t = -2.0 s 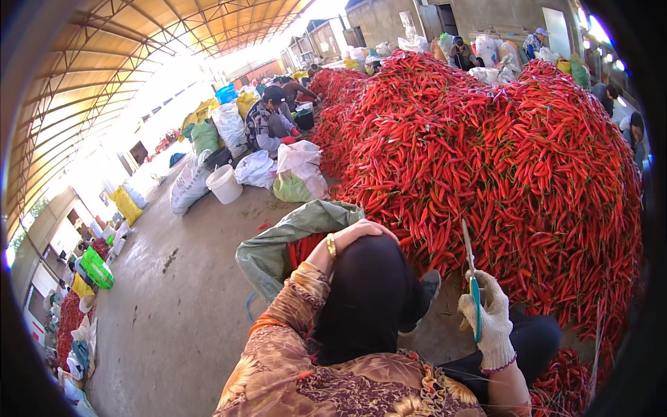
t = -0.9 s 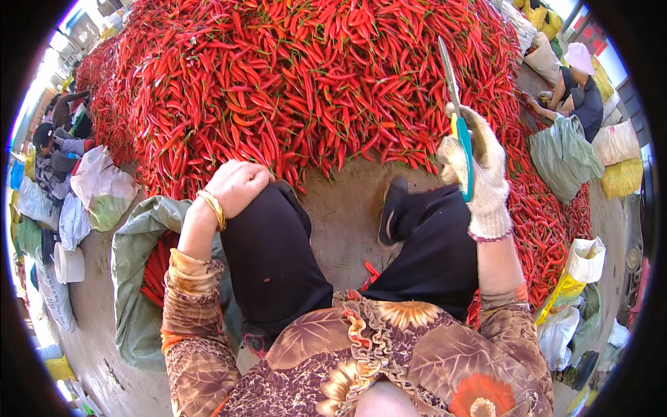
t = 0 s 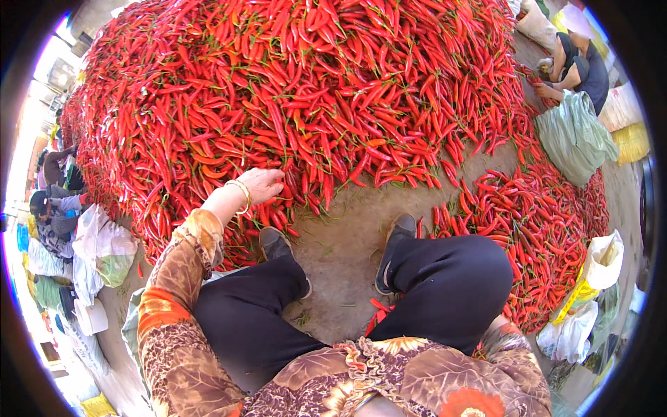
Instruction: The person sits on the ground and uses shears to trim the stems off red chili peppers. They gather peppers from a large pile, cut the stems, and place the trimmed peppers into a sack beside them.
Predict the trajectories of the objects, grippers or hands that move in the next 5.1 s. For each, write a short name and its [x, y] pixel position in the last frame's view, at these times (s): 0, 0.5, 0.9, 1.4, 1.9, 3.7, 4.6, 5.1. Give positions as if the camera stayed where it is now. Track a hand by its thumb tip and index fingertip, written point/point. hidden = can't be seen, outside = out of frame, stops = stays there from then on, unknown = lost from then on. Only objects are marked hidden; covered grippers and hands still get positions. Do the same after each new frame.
scoop of red chili peppers: hidden hidden [342, 101] [339, 107] [340, 154] hidden hidden hidden
scoop of red chili peppers: hidden hidden hidden hidden hidden [388, 137] [382, 152] [336, 219]
left hand: [281, 188]/[282, 175] [309, 118]/[301, 92] [323, 112]/[320, 88] [322, 116]/[318, 94] [323, 165]/[327, 143] [351, 129]/[352, 111] [345, 160]/[353, 144] [317, 241]/[326, 221]
right hand: [430, 286]/[429, 272] [403, 116]/[414, 100] [362, 92]/[377, 81] [347, 118]/[362, 110] [353, 167]/[358, 163] [437, 128]/[436, 122] [403, 143]/[401, 142] [345, 216]/[335, 190]

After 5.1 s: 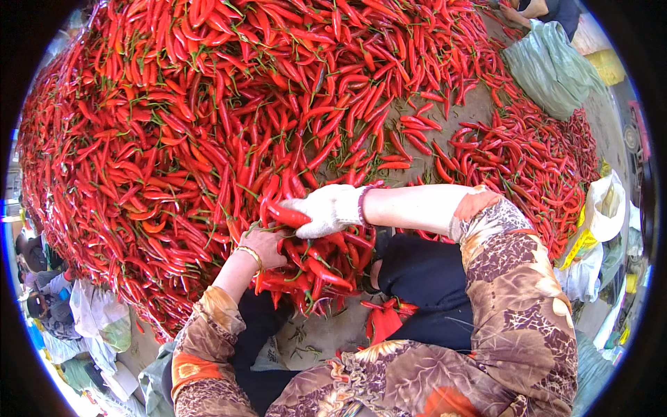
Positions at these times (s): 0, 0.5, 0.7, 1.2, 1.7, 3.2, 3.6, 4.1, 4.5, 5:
scoop of red chili peppers: [297, 235] [314, 232] [314, 232] [314, 232] [314, 232] hidden hidden hidden hidden hidden
scoop of red chili peppers: hidden hidden hidden [350, 119] [339, 120] [272, 210] [294, 225] [294, 225] hidden hidden
handful of red chili peppers: hidden hidden hidden hidden hidden hidden hidden hidden [243, 217] [202, 278]
left hand: [285, 262]/[288, 235] [283, 250]/[289, 220] [286, 173]/[280, 142] [305, 116]/[286, 93] [315, 110]/[299, 91] [275, 258]/[283, 229] [228, 296]/[231, 286] [212, 271]/[213, 251] [251, 275]/[226, 211] [223, 291]/[230, 275]
right hand: [302, 238]/[284, 204] [375, 155]/[364, 130] [427, 124]/[427, 103] [419, 101]/[426, 97] [368, 94]/[385, 91] [301, 243]/[270, 212] [341, 103]/[331, 92] [367, 142]/[358, 134] [234, 234]/[241, 208] [462, 206]/[458, 187]

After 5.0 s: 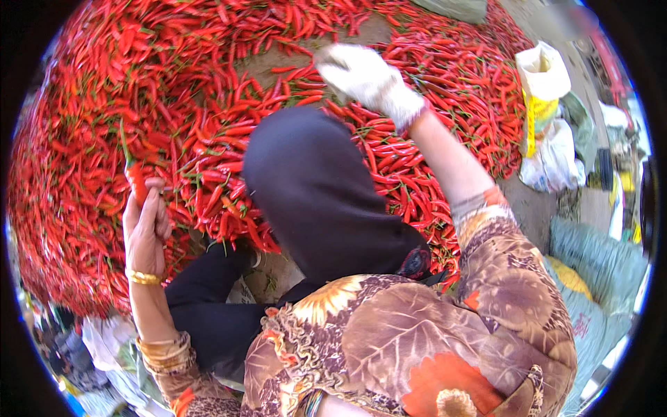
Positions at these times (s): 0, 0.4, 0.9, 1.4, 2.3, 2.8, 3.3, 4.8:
teal and yellow shears: hidden [347, 185] [339, 180] [332, 175] [399, 70] [235, 166] [240, 178] [258, 156]
handful of red chili peppers: [137, 182] [140, 184] [151, 181] [155, 179] [151, 175] [163, 192] [200, 190] [223, 174]
left hand: [151, 190]/[157, 181] [148, 191]/[160, 193] [162, 188]/[172, 189] [166, 186]/[176, 182] [171, 172]/[182, 168] [183, 194]/[193, 190] [215, 199]/[224, 198] [232, 172]/[229, 163]
right hand: [320, 77]/[320, 70] [362, 193]/[367, 185] [340, 192]/[341, 186] [326, 187]/[339, 192] [380, 98]/[372, 66] [245, 196]/[242, 155] [240, 209]/[242, 163] [262, 181]/[270, 139]

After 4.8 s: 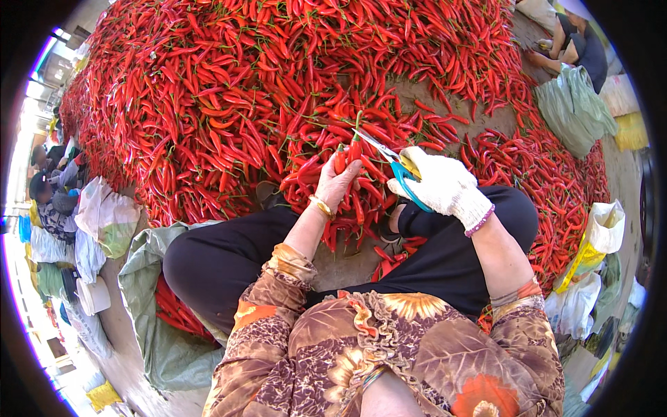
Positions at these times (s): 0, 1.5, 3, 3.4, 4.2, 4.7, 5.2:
teal and yellow shears: [398, 165] [399, 170] [404, 161] [404, 173] [394, 187] [404, 191] [405, 175]
handful of red chili peppers: [348, 156] [322, 176] [331, 186] [330, 186] [330, 193] [84, 300] hidden
left hand: [359, 160]/[356, 151] [338, 191]/[336, 181] [338, 197]/[343, 194] [342, 198]/[344, 185] [341, 199]/[337, 184] [95, 294]/[90, 289] [224, 229]/[222, 217]
right hand: [394, 185]/[411, 159] [395, 189]/[410, 167] [400, 184]/[409, 156] [401, 198]/[409, 169] [395, 207]/[403, 184] [404, 208]/[406, 183] [398, 196]/[408, 166]

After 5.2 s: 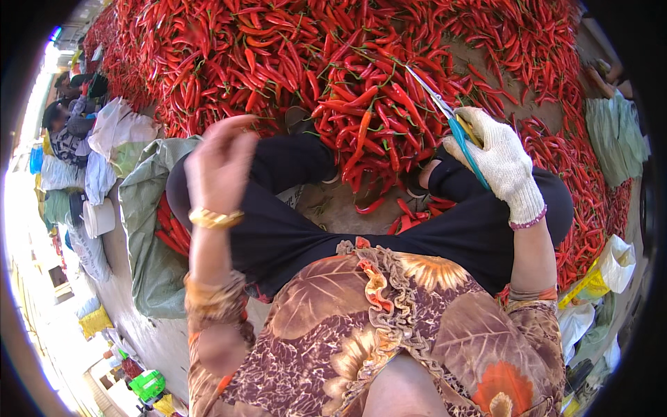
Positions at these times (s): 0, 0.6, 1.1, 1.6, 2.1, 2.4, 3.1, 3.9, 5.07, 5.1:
teal and yellow shears: [455, 124] [447, 131] [440, 132] [456, 114] [448, 126] [449, 129] [469, 108] [449, 130] [455, 128] [454, 127]
handful of orange and red chili peppers: hidden [367, 118] [389, 109] [373, 100] [384, 107] [394, 114] [395, 92] [393, 112] hidden hidden
left hand: [244, 143]/[244, 129] [370, 124]/[363, 118] [390, 117]/[390, 106] [370, 107]/[368, 92] [396, 114]/[392, 103] [406, 121]/[401, 108] [414, 108]/[385, 91] [408, 124]/[400, 116] [267, 122]/[274, 109] [303, 115]/[311, 105]
right hand: [445, 143]/[459, 117] [440, 152]/[454, 130] [432, 151]/[449, 131] [445, 127]/[462, 113] [439, 143]/[460, 127] [440, 148]/[460, 133] [463, 124]/[481, 109] [445, 151]/[467, 139] [447, 145]/[461, 122] [447, 144]/[461, 122]

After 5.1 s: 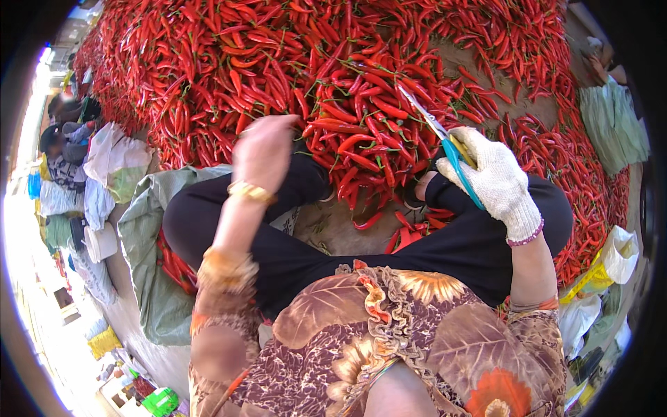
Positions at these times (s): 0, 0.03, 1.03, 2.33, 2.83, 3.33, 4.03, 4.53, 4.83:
teal and yellow shears: [448, 144] [447, 143] [433, 152] [442, 142] [430, 154] [436, 156] [442, 152] [437, 143] [434, 147]
handful of dark green and red chili peppers: hidden hidden [367, 123] [330, 119] [353, 125] [369, 132] [372, 136] [308, 125] [331, 107]
left hand: [256, 150]/[262, 135] [293, 138]/[300, 128] [368, 130]/[368, 130] [345, 134]/[351, 129] [364, 131]/[370, 125] [382, 139]/[386, 128] [381, 142]/[376, 131] [321, 125]/[315, 129] [344, 119]/[336, 107]
right hand: [440, 163]/[454, 137] [440, 163]/[454, 137] [428, 176]/[444, 156] [438, 164]/[449, 137] [426, 181]/[439, 150] [434, 182]/[446, 152] [439, 170]/[451, 147] [435, 166]/[446, 141] [428, 172]/[442, 145]

